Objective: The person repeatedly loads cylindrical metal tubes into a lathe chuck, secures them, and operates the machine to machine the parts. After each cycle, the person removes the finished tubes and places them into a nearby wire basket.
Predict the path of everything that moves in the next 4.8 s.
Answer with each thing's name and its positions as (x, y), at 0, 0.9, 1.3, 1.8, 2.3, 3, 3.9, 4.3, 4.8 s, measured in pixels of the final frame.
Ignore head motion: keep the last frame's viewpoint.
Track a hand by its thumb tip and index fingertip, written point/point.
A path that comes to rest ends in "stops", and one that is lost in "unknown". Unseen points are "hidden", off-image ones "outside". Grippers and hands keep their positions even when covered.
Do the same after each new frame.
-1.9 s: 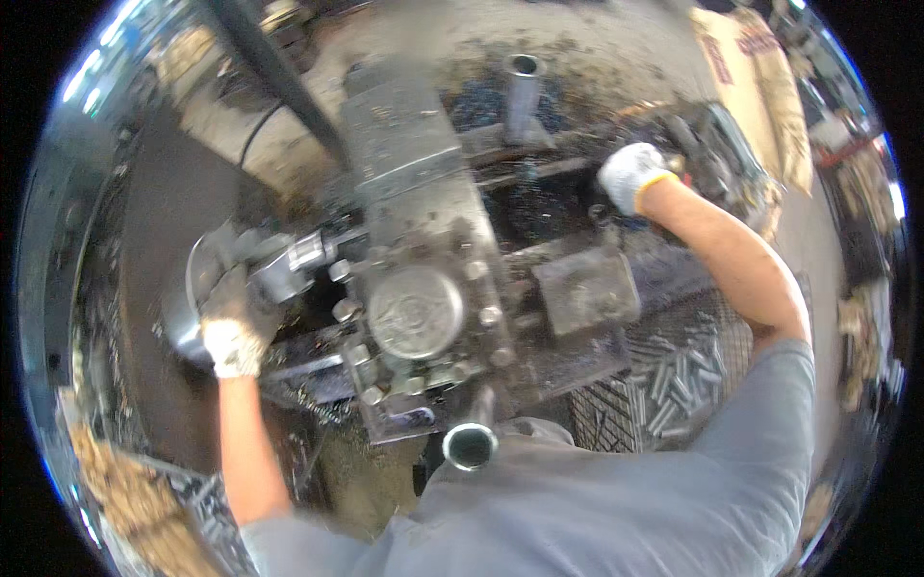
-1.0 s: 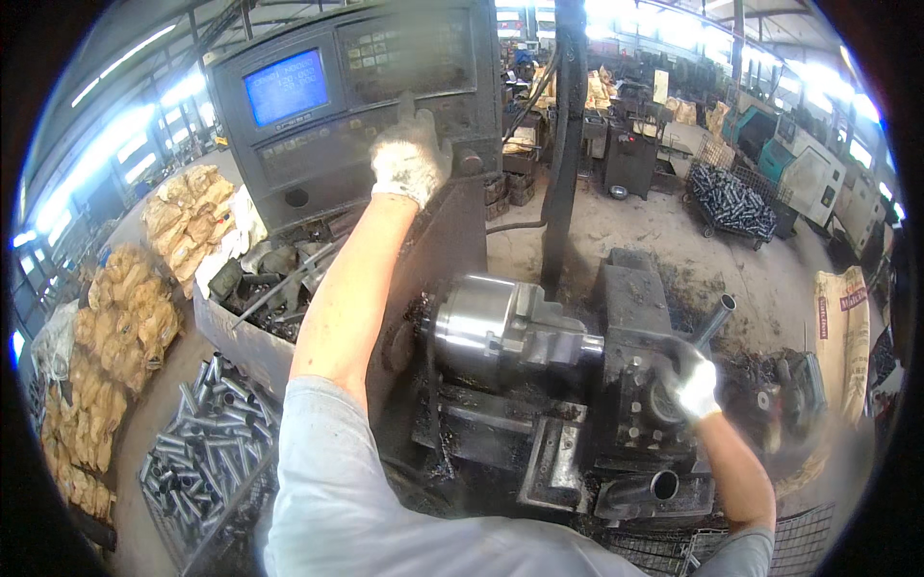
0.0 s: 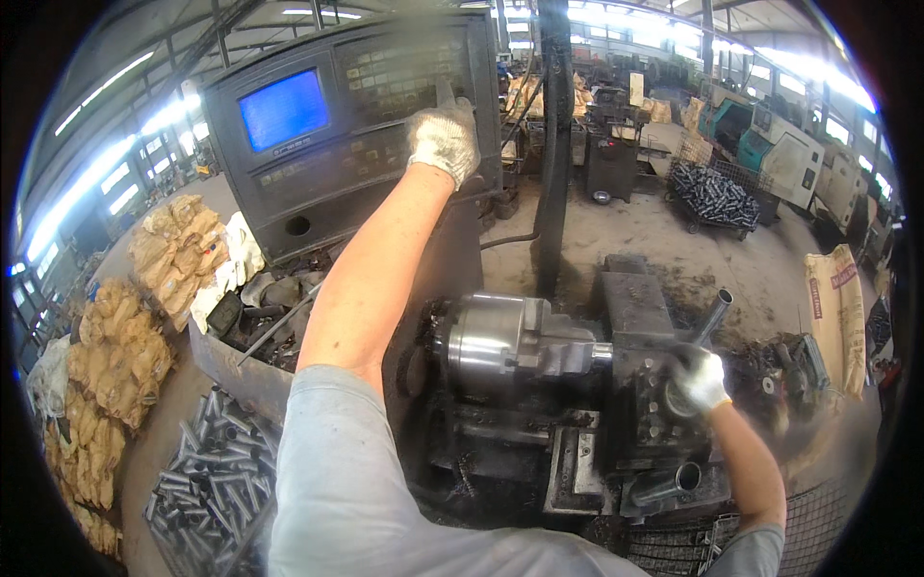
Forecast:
left hand: (456, 136)/(450, 111) (447, 129)/(436, 107) (471, 121)/(459, 96) (454, 111)/(435, 95) (458, 126)/(442, 109) (470, 125)/(447, 107) (488, 91)/(472, 74) (494, 94)/(475, 73) (488, 110)/(475, 96)

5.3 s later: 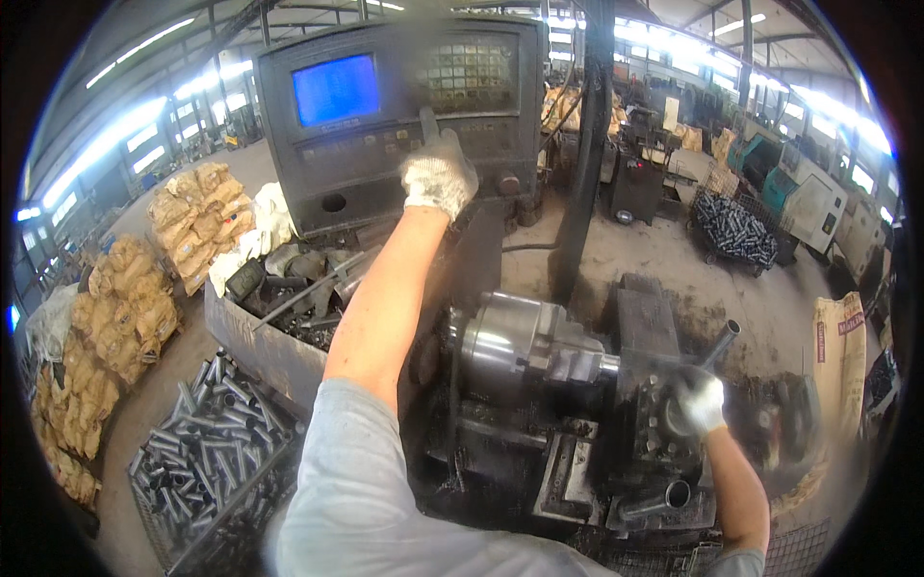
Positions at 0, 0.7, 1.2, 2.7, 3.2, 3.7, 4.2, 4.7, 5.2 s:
machined steel tube: (608, 365) (608, 365) (608, 365) (663, 382) (581, 488) hidden hidden hidden hidden
hollow steel tube: (655, 502) (655, 502) (655, 502) (655, 502) (655, 502) (655, 502) (517, 485) (598, 407) (604, 349)
split steel sleeve half: hidden hidden hidden (665, 385) (561, 488) (541, 507) (507, 486) (603, 435) hidden
split steel sleeve half: hidden hidden hidden (672, 377) (582, 485) (577, 484) (568, 471) (623, 422) hidden
left hand: (465, 161)/(442, 144) (339, 494)/(335, 488) (354, 483)/(373, 483) (582, 405)/(576, 353) (556, 471)/(564, 469) (536, 472)/(560, 482) (511, 447)/(527, 459) (580, 412)/(578, 415) (421, 496)/(423, 495)
right hand: (677, 378)/(679, 373) (691, 374)/(691, 366) (678, 379)/(679, 372) (668, 427)/(679, 413) (566, 529)/(569, 508) (673, 529)/(700, 500) (570, 488)/(589, 470) (604, 461)/(614, 401) (615, 376)/(611, 352)

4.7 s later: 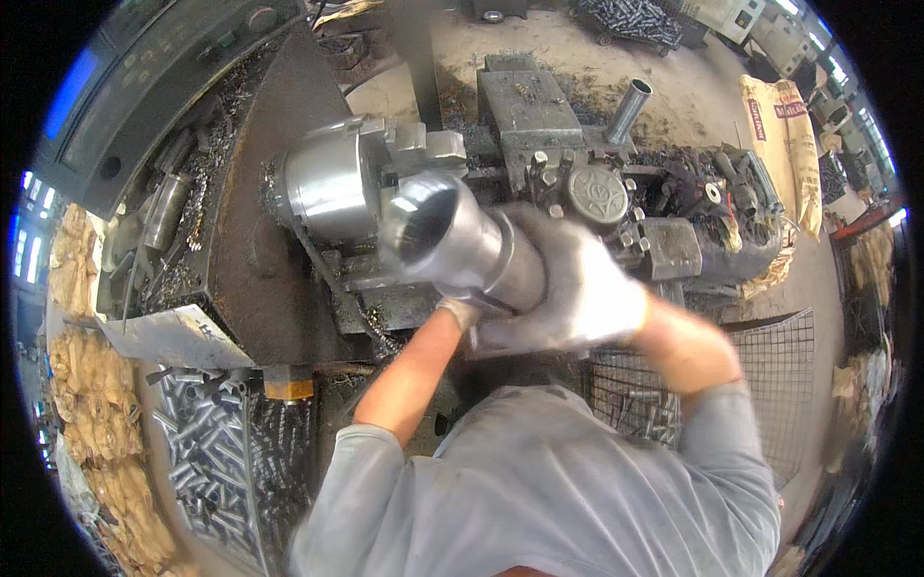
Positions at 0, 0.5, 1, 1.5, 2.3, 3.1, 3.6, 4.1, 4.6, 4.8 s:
hollow steel tube: (459, 242) (483, 154) (467, 147) (480, 154) (480, 154) hidden hidden hidden hidden hidden
left hand: (477, 238)/(480, 240) (364, 387)/(369, 384) (289, 411)/(300, 410) (278, 404)/(265, 404) (426, 339)/(416, 329) outside outside outside/(574, 575) outside unknown
right hand: (503, 310)/(492, 221) (510, 182)/(498, 155) (486, 176)/(462, 151) (550, 150)/(539, 113) (504, 410)/(493, 394) outside outside unknown

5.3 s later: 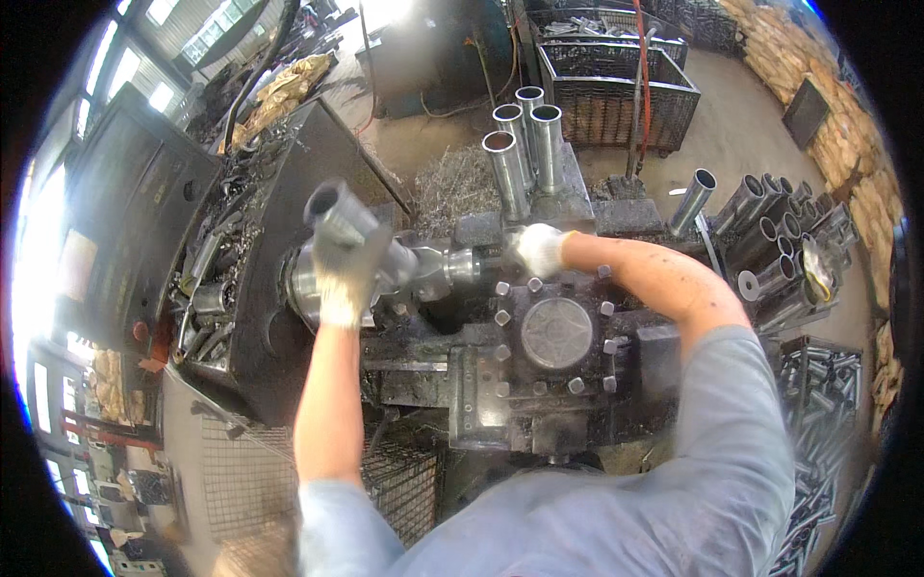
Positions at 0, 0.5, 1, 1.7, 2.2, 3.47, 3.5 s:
machined steel tube: (461, 267) (455, 270) (479, 262) (438, 452) (492, 477) (560, 448) (560, 448)
hollow steel tube: (358, 231) (474, 405) (483, 399) (483, 399) (483, 399) (448, 425) (439, 427)
split steel sleeve half: hidden hidden (499, 259) (459, 447) (448, 455) (440, 425) (433, 431)
split steel sleeve half: hidden hidden (499, 249) (472, 439) (473, 420) (456, 416) (449, 422)
left hand: (387, 236)/(371, 222) (505, 414)/(482, 368) (364, 279)/(332, 248) (458, 421)/(471, 408) (429, 425)/(449, 423) (392, 392)/(442, 373) (417, 387)/(458, 371)
right hand: (532, 273)/(527, 259) (478, 283)/(487, 256) (511, 272)/(518, 250) (452, 467)/(465, 450) (501, 488)/(502, 456) (418, 452)/(454, 410) (416, 462)/(449, 412)

